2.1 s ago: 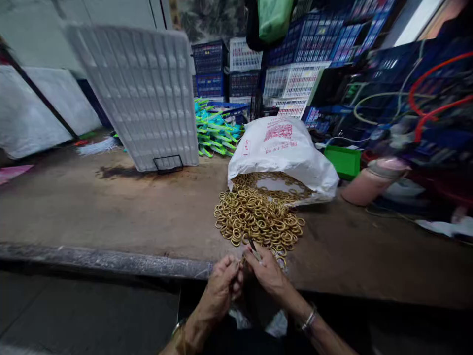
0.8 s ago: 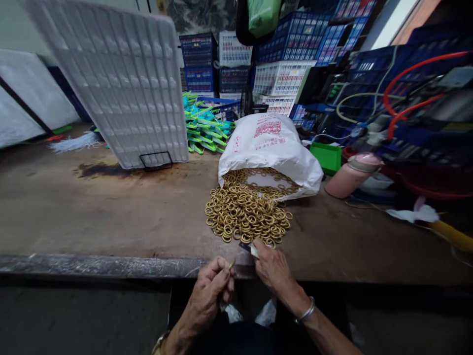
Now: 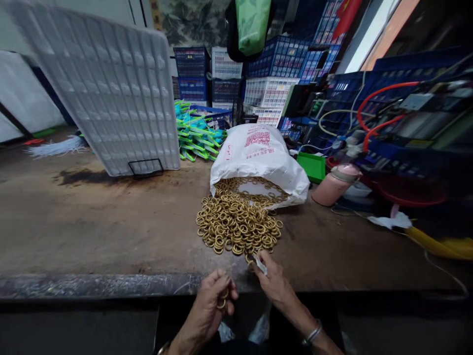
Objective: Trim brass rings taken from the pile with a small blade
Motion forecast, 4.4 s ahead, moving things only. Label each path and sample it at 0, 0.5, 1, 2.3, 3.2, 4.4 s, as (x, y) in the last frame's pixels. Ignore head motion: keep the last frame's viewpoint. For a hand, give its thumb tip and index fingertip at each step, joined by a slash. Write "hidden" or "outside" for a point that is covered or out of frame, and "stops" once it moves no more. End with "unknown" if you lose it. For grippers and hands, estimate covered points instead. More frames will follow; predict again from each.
small blade with white handle: (260, 264) (244, 265) (244, 262) (214, 246) (235, 249) (229, 262)
first bunch of brass rings: (222, 300) hidden hidden (203, 296) hidden hidden
brass ring: (250, 261) (230, 268) (229, 271) hidden hidden hidden
left hand: (229, 274)/(231, 283) (232, 272)/(233, 281) (225, 269)/(227, 281) (206, 273)/(210, 276) (217, 246)/(219, 249) (221, 258)/(221, 267)
right hand: (256, 263)/(256, 265) (232, 264)/(235, 272) (235, 260)/(236, 271) (224, 249)/(221, 245) (225, 247)/(227, 259) (234, 267)/(227, 270)

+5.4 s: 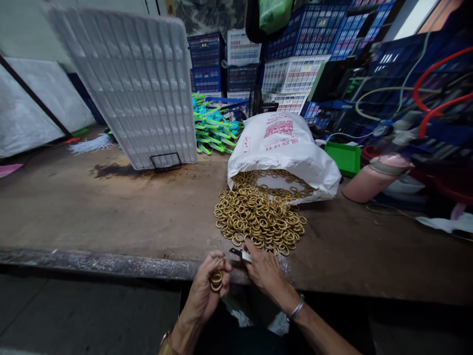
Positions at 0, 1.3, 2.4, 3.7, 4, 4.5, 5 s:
small blade with white handle: (243, 254) (254, 258) (236, 244) (253, 243) (253, 252) (257, 255) (250, 267)
brass ring: hidden (239, 260) (225, 266) hidden hidden hidden hidden
brass ring: hidden hidden hidden (240, 253) (241, 263) (243, 264) (244, 268)
left hand: (219, 259)/(222, 258) (234, 260)/(236, 269) (222, 258)/(227, 267) (237, 251)/(238, 258) (241, 260)/(241, 270) (241, 264)/(240, 274) (246, 267)/(242, 275)
right hand: (251, 259)/(244, 252) (244, 255)/(246, 264) (247, 250)/(240, 242) (241, 245)/(243, 255) (243, 254)/(245, 261) (247, 257)/(246, 263) (261, 282)/(249, 277)

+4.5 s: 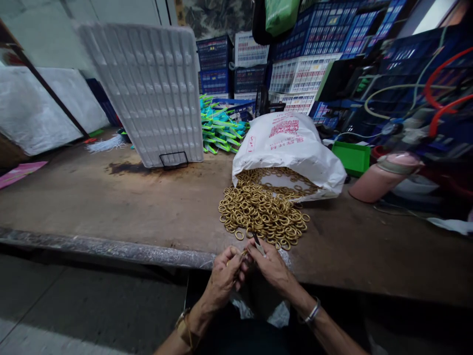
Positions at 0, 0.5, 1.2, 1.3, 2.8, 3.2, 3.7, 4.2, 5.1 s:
small blade with white handle: (259, 246) (251, 258) (236, 240) (236, 240) (250, 254) (253, 246) (237, 225) (251, 223) (266, 244)
first bunch of brass rings: hidden hidden (223, 272) (221, 270) hidden (245, 280) hidden hidden hidden
brass ring: (239, 235) (239, 235) hidden hidden (244, 251) (255, 278) hidden hidden hidden
second bunch of brass rings: hidden hidden hidden hidden hidden hidden hidden (247, 233) (253, 250)
left hand: (242, 252)/(242, 262) (247, 254)/(244, 263) (227, 252)/(229, 251) (226, 251)/(229, 247) (245, 246)/(242, 255) (254, 275)/(251, 285) unknown
right hand: (249, 247)/(248, 253) (262, 272)/(251, 267) (248, 245)/(241, 238) (250, 245)/(243, 238) (258, 263)/(249, 259) (264, 256)/(255, 248) (247, 227)/(244, 224) (252, 227)/(250, 229) (255, 245)/(258, 255)

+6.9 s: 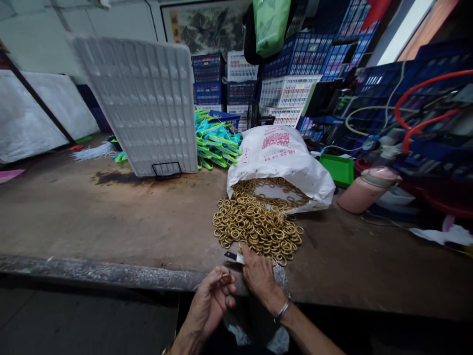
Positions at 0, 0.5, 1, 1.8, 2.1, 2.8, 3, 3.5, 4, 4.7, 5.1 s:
small blade with white handle: (236, 257) (254, 260) (257, 259) (251, 259) (244, 274) (242, 255) (237, 249) (242, 247) (249, 245) (248, 243) (246, 247)
second bunch of brass rings: (225, 279) hidden hidden hidden hidden (225, 304) (220, 294) (218, 277) hidden hidden hidden
brass ring: hidden (242, 265) (239, 271) (236, 272) (235, 271) (233, 276) hidden hidden hidden hidden hidden
left hand: (223, 273)/(226, 275) (230, 262)/(230, 258) (236, 266)/(233, 275) (232, 270)/(235, 281) (231, 268)/(234, 280) (228, 275)/(234, 291) (225, 268)/(230, 276) (223, 256)/(223, 264) (236, 254)/(234, 259) (230, 253)/(230, 260) (232, 256)/(231, 262)
right hand: (250, 261)/(242, 253) (244, 261)/(247, 271) (242, 266)/(248, 276) (240, 264)/(240, 272) (249, 284)/(243, 284) (250, 261)/(243, 257) (249, 254)/(244, 248) (248, 251)/(243, 250) (238, 257)/(246, 260) (236, 250)/(238, 259) (233, 254)/(242, 264)

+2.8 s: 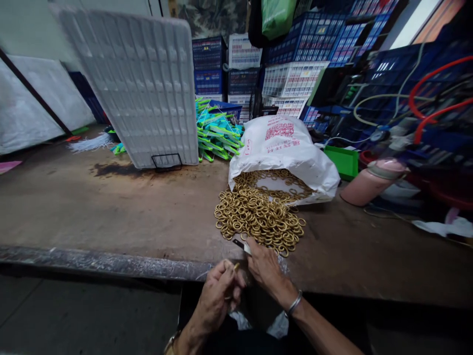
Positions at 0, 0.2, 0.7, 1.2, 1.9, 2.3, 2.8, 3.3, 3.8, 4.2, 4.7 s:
small blade with white handle: (244, 247) (240, 241) (244, 239) (253, 237) (251, 235) (248, 238) (250, 240) (243, 254) (247, 246) (234, 231) (233, 235)
second bunch of brass rings: (228, 294) (223, 284) (220, 268) hidden hidden hidden hidden hidden hidden (219, 268) (217, 265)
left hand: (231, 266)/(238, 281) (228, 259)/(233, 267) (225, 248)/(226, 255) (239, 246)/(237, 250) (233, 244)/(232, 251) (235, 247)/(234, 253) (237, 251)/(239, 261) (235, 248)/(234, 254) (236, 254)/(235, 264) (224, 249)/(226, 252) (219, 243)/(221, 251)
right hand: (252, 252)/(245, 248) (251, 245)/(246, 240) (250, 243)/(245, 241) (241, 249)/(248, 252) (239, 241)/(241, 250) (236, 246)/(244, 256) (239, 249)/(243, 256) (253, 264)/(243, 260) (257, 254)/(249, 250) (245, 236)/(240, 227) (243, 240)/(238, 230)

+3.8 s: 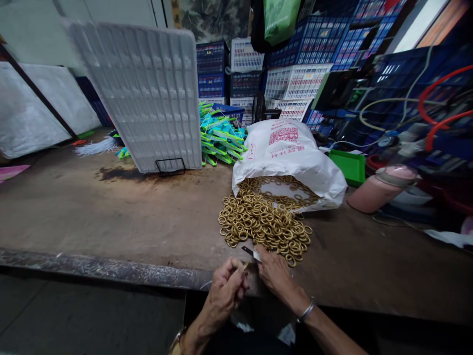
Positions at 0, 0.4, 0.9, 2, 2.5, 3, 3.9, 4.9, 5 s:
small blade with white handle: (253, 253) (239, 237) (238, 242) (251, 246) (251, 249) (253, 261) (250, 278) (248, 283) (245, 277)
brass ring: hidden hidden hidden (236, 255) (238, 262) (243, 271) (246, 278) (241, 282) (241, 285)
left hand: (243, 264)/(241, 274) (229, 258)/(232, 261) (224, 252)/(226, 259) (236, 260)/(242, 258) (239, 265)/(243, 271) (244, 275)/(245, 289) (250, 273)/(247, 284) (243, 283)/(242, 296) (243, 288)/(242, 304)
right hand: (262, 263)/(255, 258) (251, 243)/(245, 234) (248, 248)/(243, 236) (238, 252)/(241, 262) (240, 256)/(245, 271) (242, 267)/(246, 277) (262, 288)/(252, 282) (259, 294)/(248, 288) (259, 287)/(250, 281)

